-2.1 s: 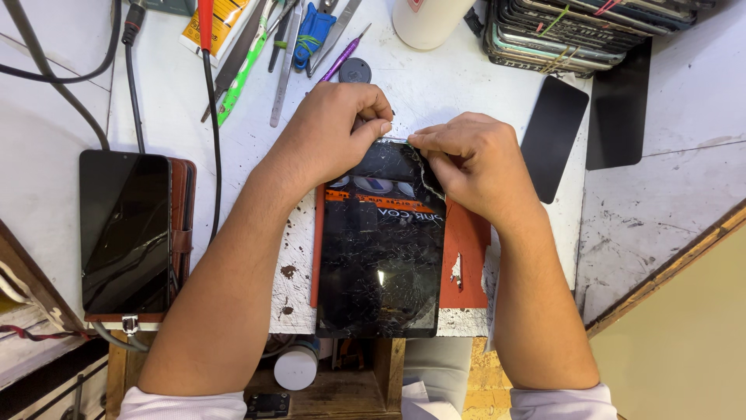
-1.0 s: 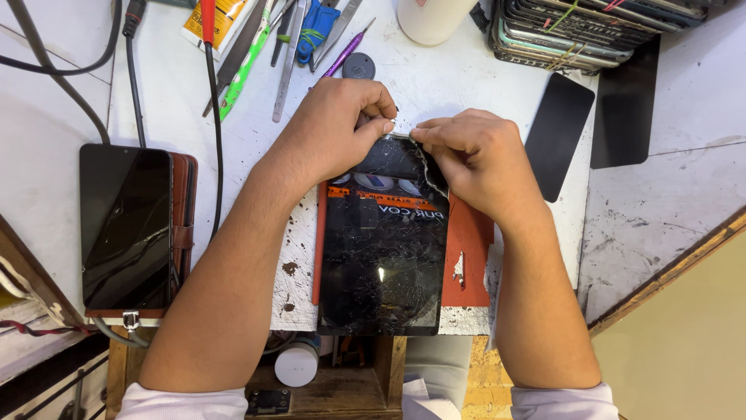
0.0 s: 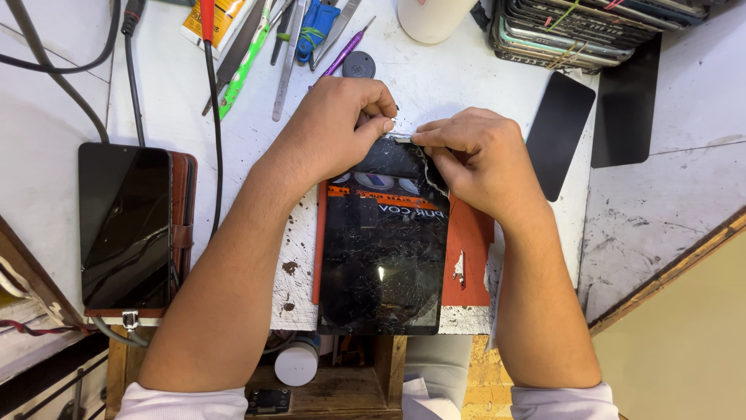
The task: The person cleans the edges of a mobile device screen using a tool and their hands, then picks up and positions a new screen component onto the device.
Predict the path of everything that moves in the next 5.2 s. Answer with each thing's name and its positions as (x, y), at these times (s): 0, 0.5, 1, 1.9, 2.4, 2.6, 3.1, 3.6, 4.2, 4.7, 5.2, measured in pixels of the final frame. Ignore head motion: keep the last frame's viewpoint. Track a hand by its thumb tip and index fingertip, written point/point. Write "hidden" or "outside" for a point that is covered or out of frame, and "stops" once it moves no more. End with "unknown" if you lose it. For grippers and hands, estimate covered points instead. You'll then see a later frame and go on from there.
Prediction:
green-handled scalpel: (457, 139) (459, 137) (458, 135) (457, 138) (456, 139) (456, 139) (460, 130) (461, 135) (458, 138) (456, 139) (486, 120)
left hand: (389, 122)/(390, 116) (393, 121)/(392, 115) (390, 122)/(391, 117) (389, 121)/(390, 116) (392, 123)/(392, 117) (391, 122)/(392, 117) (392, 123)/(392, 117) (393, 122)/(392, 117) (390, 123)/(390, 117) (390, 123)/(391, 117) (394, 139)/(396, 131)
right hand: (438, 148)/(416, 136) (433, 153)/(415, 138) (437, 146)/(417, 132) (436, 150)/(414, 138) (435, 140)/(420, 117) (436, 143)/(421, 122) (430, 140)/(418, 126) (436, 147)/(419, 131) (444, 152)/(416, 134) (437, 147)/(416, 131) (462, 121)/(449, 102)

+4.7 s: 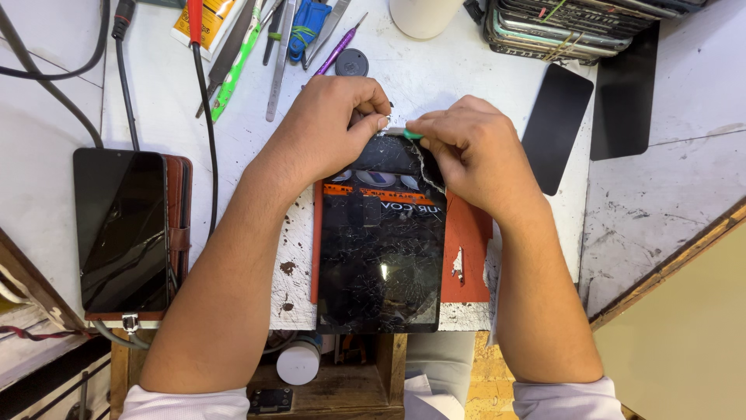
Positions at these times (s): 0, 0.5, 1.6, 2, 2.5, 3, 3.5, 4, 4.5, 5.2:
green-handled scalpel: (450, 135) (480, 115) (485, 114) (487, 117) (485, 118) (486, 119) (485, 118) (504, 90) (619, 38) (492, 73)
left hand: (383, 122)/(384, 116) (387, 138)/(390, 130) (382, 143)/(390, 137) (389, 137)/(391, 127) (393, 117)/(386, 108) (393, 116)/(397, 108) (381, 141)/(383, 100) (402, 105)/(395, 102) (458, 139)/(457, 118) (446, 91)/(437, 94)
right hand: (431, 144)/(409, 129) (455, 117)/(441, 98) (457, 118)/(445, 96) (458, 119)/(445, 98) (456, 121)/(444, 100) (455, 121)/(445, 103) (455, 124)/(444, 101) (483, 93)/(496, 50) (634, 1)/outside (505, 68)/(499, 66)

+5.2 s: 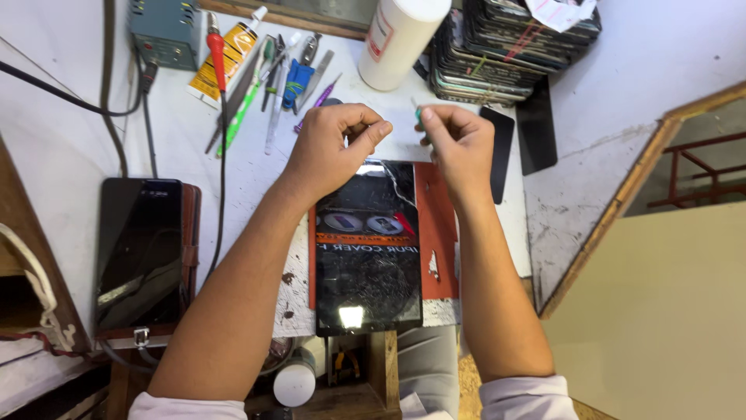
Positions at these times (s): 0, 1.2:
green-handled scalpel: (421, 117) (396, 152)
left hand: (387, 129)/(381, 133) (357, 146)/(353, 144)
right hand: (429, 112)/(425, 112) (376, 158)/(378, 148)

